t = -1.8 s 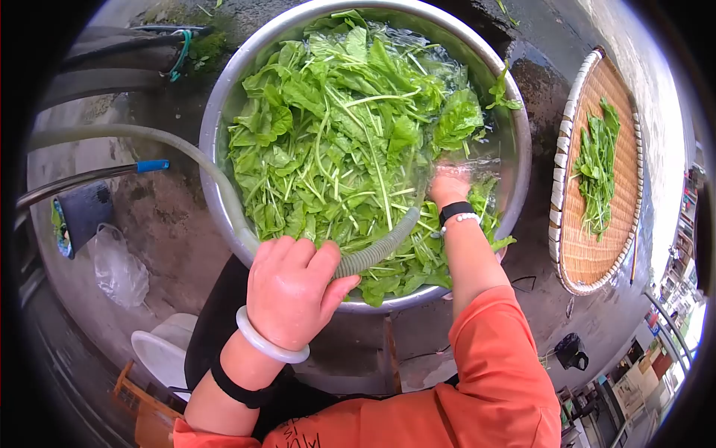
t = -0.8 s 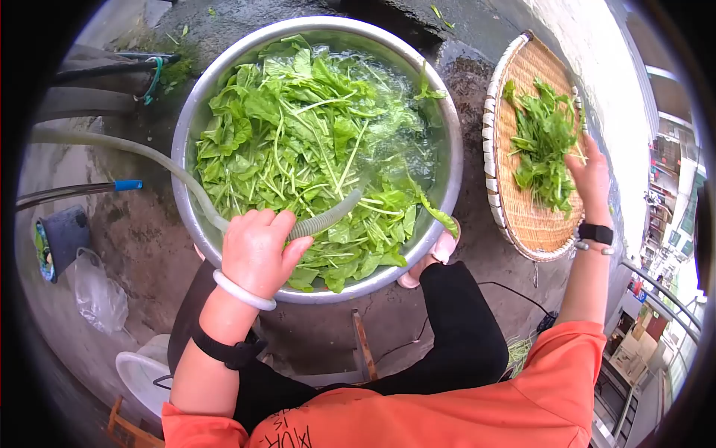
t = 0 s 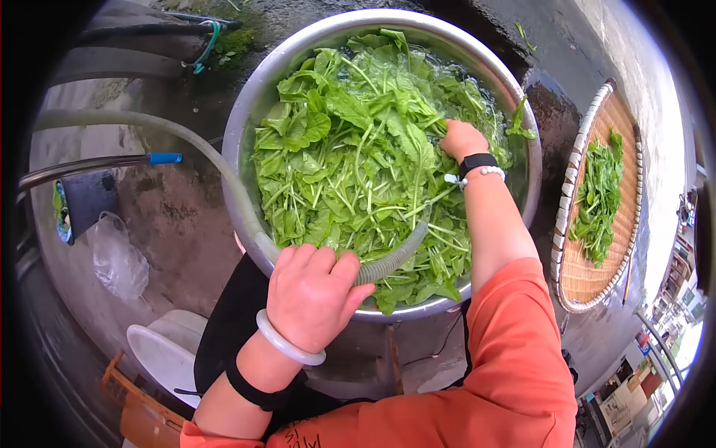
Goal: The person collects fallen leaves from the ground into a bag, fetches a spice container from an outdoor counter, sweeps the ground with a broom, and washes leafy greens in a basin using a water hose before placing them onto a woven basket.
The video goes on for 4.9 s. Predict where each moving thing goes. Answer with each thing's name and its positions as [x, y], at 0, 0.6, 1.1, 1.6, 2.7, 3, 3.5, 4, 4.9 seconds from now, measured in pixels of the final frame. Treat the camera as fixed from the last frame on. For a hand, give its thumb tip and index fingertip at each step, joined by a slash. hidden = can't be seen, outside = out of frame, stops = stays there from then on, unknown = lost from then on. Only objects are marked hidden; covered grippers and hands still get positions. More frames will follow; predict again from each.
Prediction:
translucent water hose: [224, 168] [241, 186] [235, 194] [236, 193] [198, 205] [183, 213] [225, 188] [218, 217] [206, 216]
bunch of leafy greens: hidden [460, 146] [488, 151] [474, 167] [600, 210] [600, 210] [600, 210] [600, 210] hidden
bunch of leafy greens: hidden hidden hidden hidden hidden hidden [471, 140] [481, 173] [531, 220]
left hand: [360, 288]/[349, 269] [372, 297]/[361, 280] [368, 302]/[358, 284] [377, 293]/[365, 279] [320, 264]/[304, 253] [314, 261]/[293, 255] [350, 285]/[332, 273] [341, 291]/[324, 276] [358, 287]/[339, 276]
right hand: [445, 137]/[445, 126] [401, 175]/[433, 134] [477, 200]/[514, 166] [469, 195]/[472, 166] [381, 155]/[418, 127] [433, 156]/[445, 129] [450, 186]/[444, 151] [510, 203]/[503, 161] [563, 238]/[561, 189]

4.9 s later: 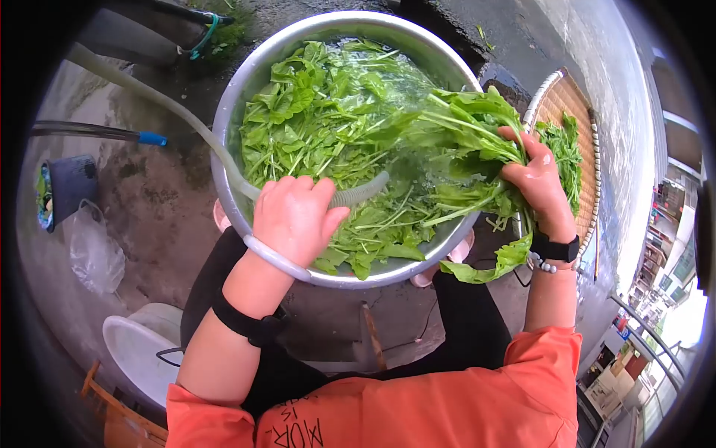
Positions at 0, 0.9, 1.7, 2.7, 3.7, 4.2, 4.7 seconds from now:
translucent water hose: [215, 143] [239, 140] [235, 143] [221, 146] [180, 146] [216, 139] [229, 125]
bunch of leafy greens: [479, 151] [547, 167] [547, 167] hidden hidden hidden hidden
bunch of leafy greens: hidden hidden [438, 138] [604, 183] [555, 177] stops
long green stem: hidden hidden hidden [524, 106] [524, 106] [516, 93] hidden
left hand: [338, 211]/[323, 198] [331, 206]/[317, 196] [334, 210]/[318, 197] [336, 206]/[318, 195] [288, 197]/[267, 191] [314, 196]/[299, 185] [317, 200]/[308, 184]
right hand: [509, 165]/[502, 130] [368, 222]/[379, 181] [427, 167]/[458, 142] [600, 205]/[604, 199] [406, 181]/[409, 168] [526, 117]/[538, 113] [380, 153]/[391, 127]

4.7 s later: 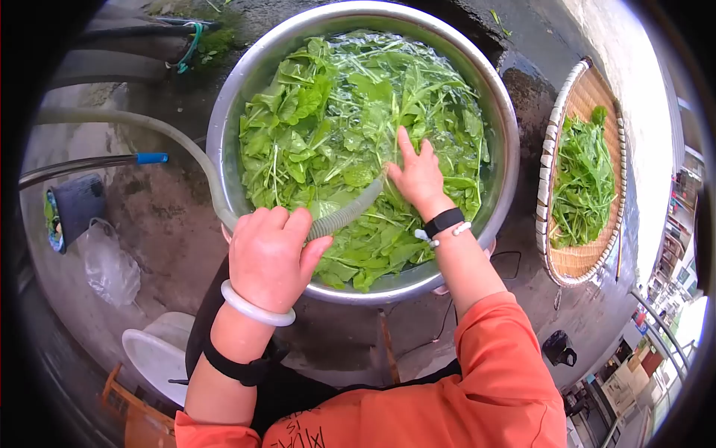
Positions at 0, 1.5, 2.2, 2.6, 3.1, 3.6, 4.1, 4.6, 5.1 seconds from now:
translucent water hose: [206, 165] [186, 181] [188, 181] [195, 192] [183, 192] [168, 199] [186, 185] [180, 189] [194, 180]
bunch of leafy greens: hidden [447, 132] [488, 164] [657, 210] [577, 190] stops
bunch of leafy greens: hidden hidden hidden hidden hidden [417, 177] [396, 163] [413, 180] [411, 179]
left hand: [316, 240]/[303, 225] [311, 254]/[294, 236] [330, 242]/[310, 229] [327, 235]/[305, 224] [297, 232]/[275, 226] [284, 234]/[261, 227] [296, 233]/[278, 216] [293, 237]/[271, 231] [319, 234]/[297, 221]
right hand: [392, 163]/[404, 132] [457, 165]/[489, 119] [491, 173]/[498, 137] [657, 224]/[663, 207] [372, 244]/[340, 201] [461, 162]/[459, 139] [389, 223]/[382, 174] [426, 195]/[432, 165] [403, 180]/[405, 163]

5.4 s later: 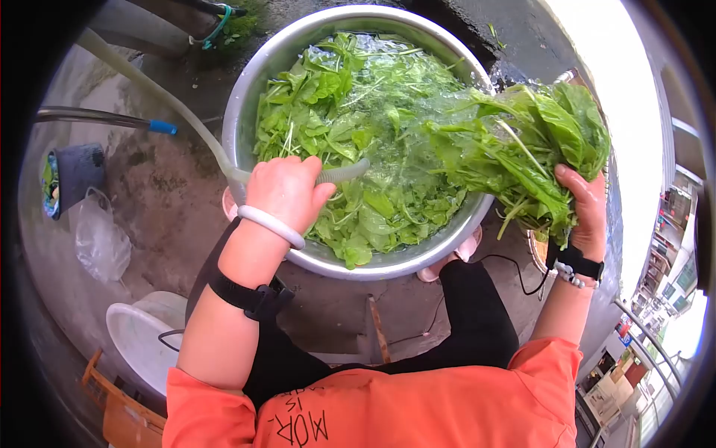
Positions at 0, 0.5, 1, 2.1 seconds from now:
translucent water hose: [210, 139] [223, 136] [217, 133] [176, 150]
bunch of leafy greens: [531, 151] [582, 186] [551, 163] [551, 163]
left hand: [326, 188]/[309, 177] [327, 191]/[309, 182] [313, 189]/[297, 175] [275, 194]/[258, 185]
right hand: [561, 167]/[563, 145] [589, 199]/[611, 175] [374, 220]/[370, 211] [321, 122]/[303, 111]

